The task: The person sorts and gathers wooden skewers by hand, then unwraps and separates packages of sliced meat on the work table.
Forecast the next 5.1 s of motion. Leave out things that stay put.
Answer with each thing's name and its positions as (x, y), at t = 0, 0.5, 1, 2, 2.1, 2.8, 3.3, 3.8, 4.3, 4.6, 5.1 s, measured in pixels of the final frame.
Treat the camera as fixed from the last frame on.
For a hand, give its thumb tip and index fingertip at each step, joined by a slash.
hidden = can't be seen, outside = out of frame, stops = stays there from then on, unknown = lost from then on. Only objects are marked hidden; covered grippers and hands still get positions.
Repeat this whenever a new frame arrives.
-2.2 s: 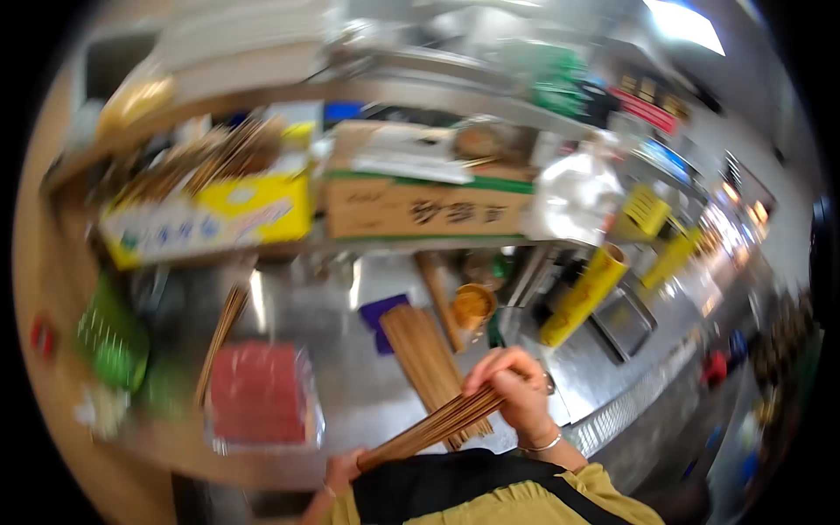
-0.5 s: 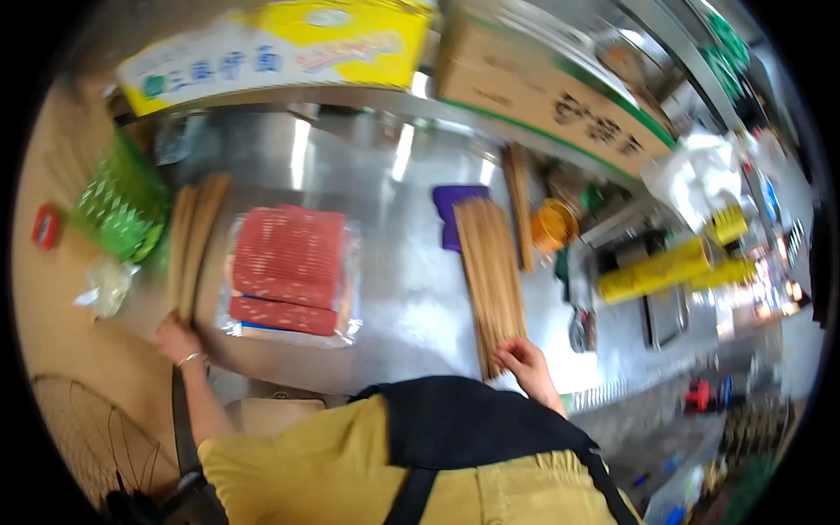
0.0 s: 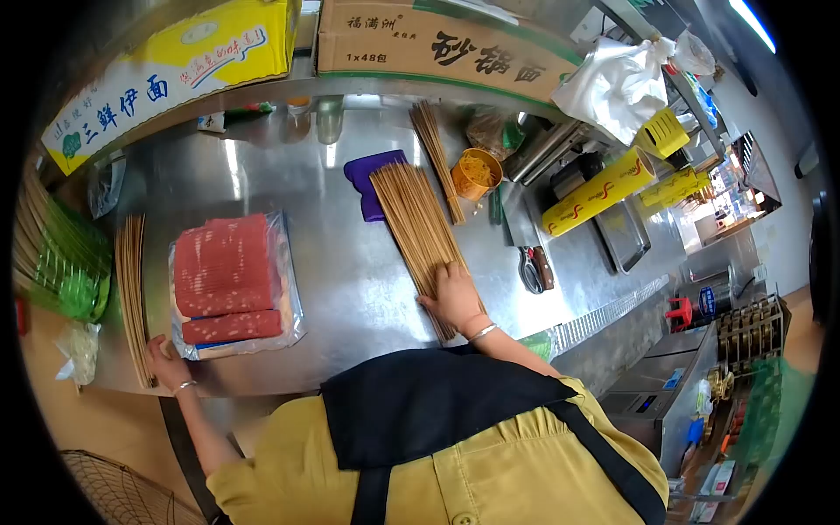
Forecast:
thick bundle of wooden skewers: (409, 249) (414, 244) (414, 256) (326, 313) (320, 319) (305, 299) (326, 300) (311, 334) (382, 327) (427, 286) (437, 267)
bundle of wooden skewers: (432, 241) (432, 241) (432, 241) (438, 224) (437, 226) (464, 238) (463, 210) (407, 224) (420, 233) (433, 244) (433, 244)
left hand: (165, 345)/(158, 339) (226, 334)/(223, 330) (324, 315)/(321, 306) (389, 323)/(388, 316) (383, 326)/(384, 317) (368, 310)/(369, 303) (388, 306)/(388, 299) (376, 328)/(374, 326) (409, 301)/(413, 291) (482, 278)/(478, 269) (512, 317)/(513, 289)
right hand: (424, 297)/(442, 273) (428, 284)/(436, 274) (423, 298)/(429, 289) (456, 265)/(456, 261) (458, 268)/(455, 266) (477, 313)/(477, 309) (456, 283)/(457, 284) (451, 278)/(458, 267) (471, 271)/(474, 250) (497, 345)/(481, 329) (501, 325)/(499, 317)

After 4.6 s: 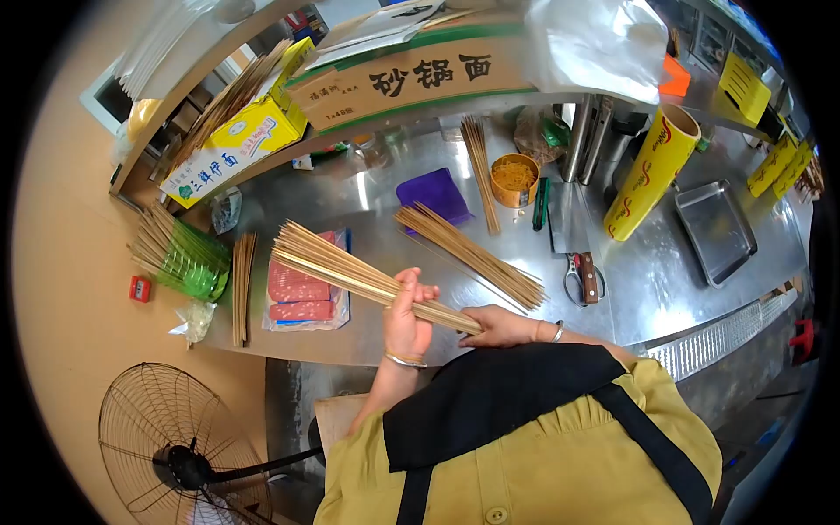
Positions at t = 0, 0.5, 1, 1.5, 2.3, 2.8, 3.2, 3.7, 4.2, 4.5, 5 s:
thick bundle of wooden skewers: (371, 281) (406, 269) (392, 277) (366, 284) (354, 283) (356, 289) (356, 293) (351, 297) (383, 302) (383, 311) (402, 314)
a few wooden skewers: hidden hidden hidden hidden hidden hidden hidden hidden (243, 296) (211, 340) (170, 363)
left hand: (408, 276)/(415, 269) (455, 320)/(438, 289) (334, 275)/(321, 253) (313, 281)/(297, 256) (255, 277)/(252, 265) (256, 287)/(252, 279) (250, 283)/(248, 274) (247, 292)/(244, 286) (188, 291)/(189, 285) (120, 348)/(122, 349) (77, 372)/(75, 361)
right hand: (460, 349)/(457, 331) (482, 332)/(487, 325) (474, 346)/(469, 331) (442, 345)/(451, 337) (443, 322)/(453, 320) (446, 324)/(455, 323) (449, 322)/(457, 321) (450, 314)/(460, 312) (462, 307)/(467, 307) (463, 304)/(472, 305) (488, 299)/(497, 302)

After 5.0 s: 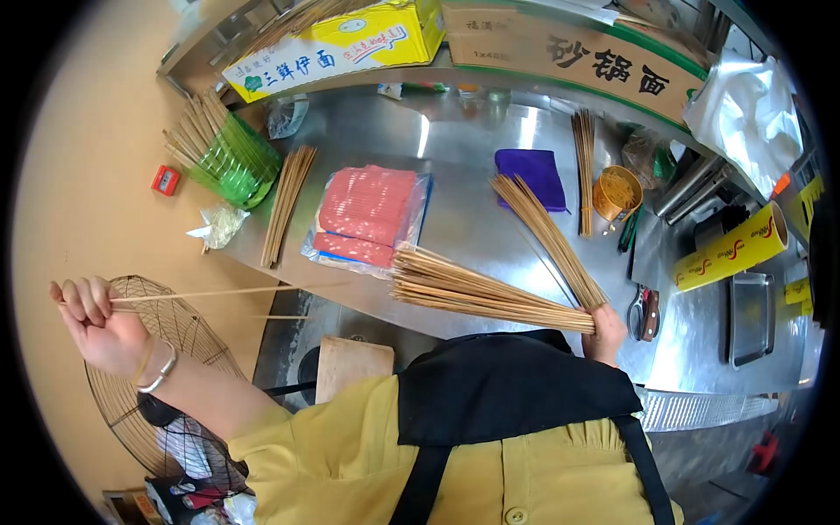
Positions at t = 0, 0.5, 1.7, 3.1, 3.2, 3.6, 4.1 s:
thick bundle of wooden skewers: (488, 295) (507, 299) (505, 293) (501, 290) (504, 291) (514, 285) (520, 290)
a few wooden skewers: (197, 299) (344, 247) (344, 244) (320, 234) (279, 228) (222, 279) hidden
left hand: (61, 304)/(59, 289) (404, 256)/(400, 223) (398, 240)/(397, 230) (185, 190)/(194, 189) (146, 211)/(150, 214) (77, 279)/(81, 290) (416, 275)/(416, 258)
right hand: (580, 310)/(590, 316) (611, 309)/(621, 316) (600, 309)/(612, 316) (593, 311)/(603, 318) (595, 312)/(605, 320) (604, 306)/(613, 312) (613, 304)/(622, 311)

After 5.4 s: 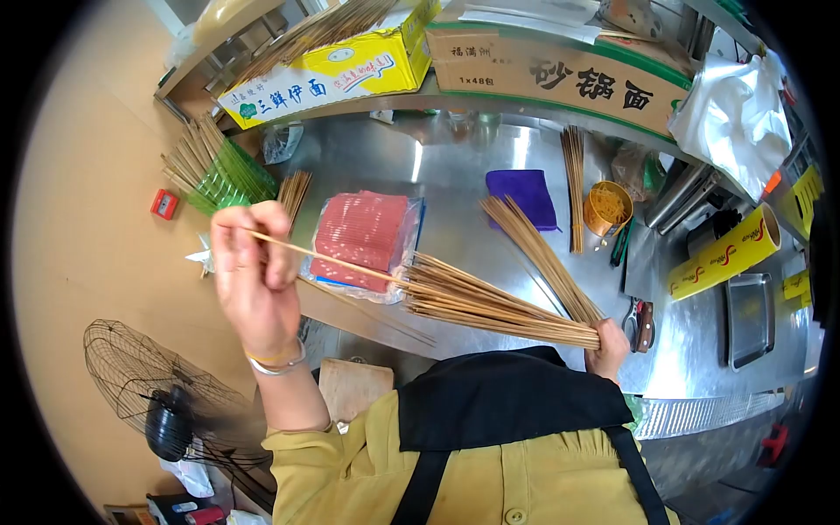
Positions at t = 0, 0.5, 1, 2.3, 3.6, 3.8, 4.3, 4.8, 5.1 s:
thick bundle of wooden skewers: (499, 307) (513, 301) (518, 296) (513, 300) (518, 303) (515, 303) (514, 287) (533, 276) (601, 249)
a few wooden skewers: (344, 273) (254, 259) hidden hidden hidden hidden (387, 303) (342, 239) (285, 273)
left hand: (202, 232)/(213, 227) (88, 319)/(97, 332) (290, 268)/(289, 267) (415, 286)/(410, 266) (423, 281)/(415, 276) (408, 263)/(400, 265) (360, 219)/(388, 209) (167, 207)/(182, 202) (107, 270)/(117, 278)
right hand: (583, 326)/(593, 330) (597, 322)/(607, 328) (601, 316)/(610, 323) (601, 317)/(610, 324) (611, 322)/(618, 328) (607, 322)/(614, 327) (600, 322)/(608, 325) (590, 331)/(598, 330) (580, 334)/(583, 335)

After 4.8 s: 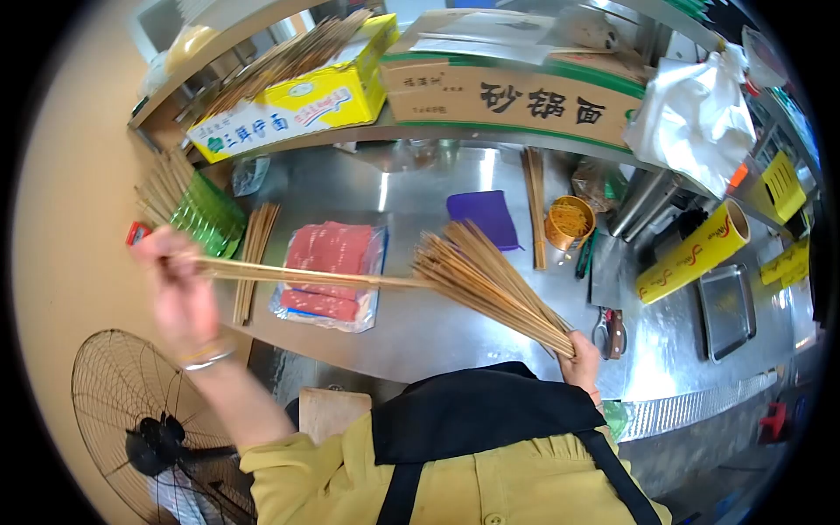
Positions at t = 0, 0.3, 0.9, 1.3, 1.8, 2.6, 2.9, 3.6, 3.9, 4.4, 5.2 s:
thick bundle of wooden skewers: (496, 297) (563, 264) (527, 272) (520, 297) (510, 288) (503, 279) (500, 278) (505, 278) (504, 278) (494, 279) (525, 261)
a few wooden skewers: (302, 276) (254, 308) (421, 340) (443, 350) (432, 326) (425, 303) (415, 297) (410, 294) (408, 287) (398, 270) (270, 302)
left hand: (141, 249)/(155, 245) (89, 306)/(99, 314) (483, 327)/(451, 217) (500, 292)/(498, 253) (482, 253)/(487, 229) (460, 238)/(472, 211) (456, 231)/(458, 200) (453, 227)/(436, 197) (449, 222)/(441, 216) (415, 207)/(412, 204) (163, 221)/(185, 216)
right hand: (557, 344)/(566, 343) (548, 348)/(551, 349) (546, 343)/(551, 338) (538, 349)/(542, 343) (508, 368)/(509, 367) (507, 366)/(509, 365) (504, 373)/(507, 367) (505, 368)/(510, 358) (506, 364)/(511, 361) (509, 362)/(512, 355) (511, 352)/(513, 353)

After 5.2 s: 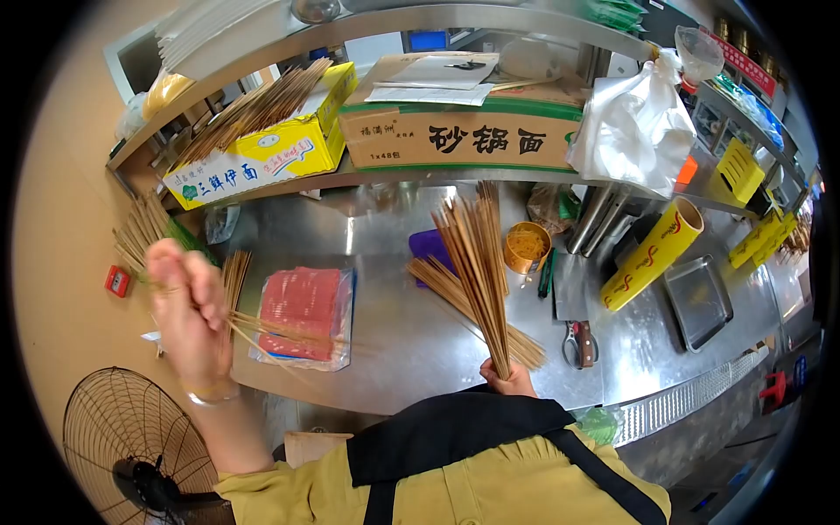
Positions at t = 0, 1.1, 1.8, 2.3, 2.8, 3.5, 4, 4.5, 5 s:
thick bundle of wooden skewers: (484, 286) (449, 312) (452, 303) (453, 308) (446, 315) (450, 304) (482, 270) (406, 284) (394, 302)
a few wooden skewers: (256, 328) (383, 330) (391, 328) (390, 330) (383, 329) (390, 332) (377, 323) (418, 331) (411, 324)
left hand: (163, 257)/(181, 254) (421, 273)/(412, 274) (410, 263)/(416, 251) (412, 264)/(415, 250) (411, 275)/(409, 277) (403, 272)/(403, 233) (318, 250)/(355, 240) (490, 409)/(490, 388) (416, 362)/(393, 336)
right hand: (481, 372)/(484, 372) (475, 390)/(476, 384) (493, 366)/(498, 360) (498, 363)/(503, 357) (481, 377)/(482, 371) (477, 380)/(478, 376) (477, 367)/(480, 366) (441, 336)/(430, 360) (438, 374)/(440, 376)

